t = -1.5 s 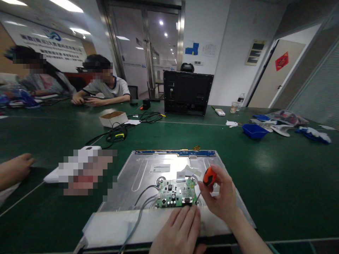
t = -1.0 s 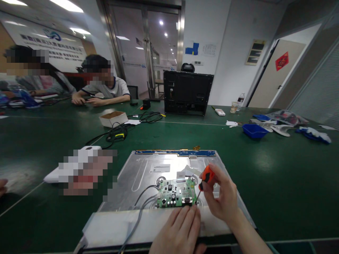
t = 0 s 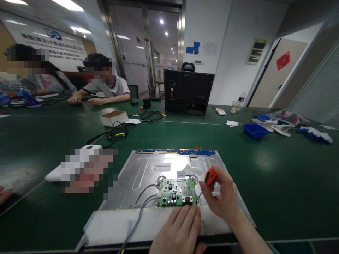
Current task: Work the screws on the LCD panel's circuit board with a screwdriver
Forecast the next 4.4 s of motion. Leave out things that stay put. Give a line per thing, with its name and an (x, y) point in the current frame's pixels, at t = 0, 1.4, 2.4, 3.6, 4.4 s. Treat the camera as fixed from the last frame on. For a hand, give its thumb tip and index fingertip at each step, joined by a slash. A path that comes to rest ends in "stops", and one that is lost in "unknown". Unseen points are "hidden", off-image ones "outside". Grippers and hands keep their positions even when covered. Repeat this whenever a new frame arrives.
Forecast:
right hand: (204, 181)/(209, 165) (207, 184)/(211, 166) (206, 181)/(209, 166) (211, 183)/(215, 165) (209, 183)/(214, 167)

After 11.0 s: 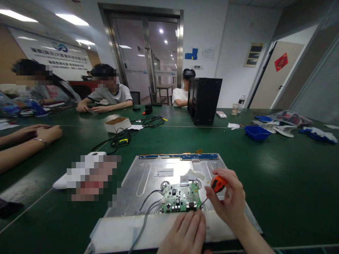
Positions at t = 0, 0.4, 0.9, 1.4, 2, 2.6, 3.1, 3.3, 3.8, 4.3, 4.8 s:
right hand: (209, 186)/(217, 173) (213, 187)/(218, 170) (213, 185)/(214, 169) (211, 184)/(216, 173) (210, 187)/(218, 173) (216, 188)/(218, 170) (213, 186)/(216, 171) (214, 187)/(219, 168) (212, 188)/(219, 173) (216, 189)/(220, 172) (214, 185)/(220, 175)

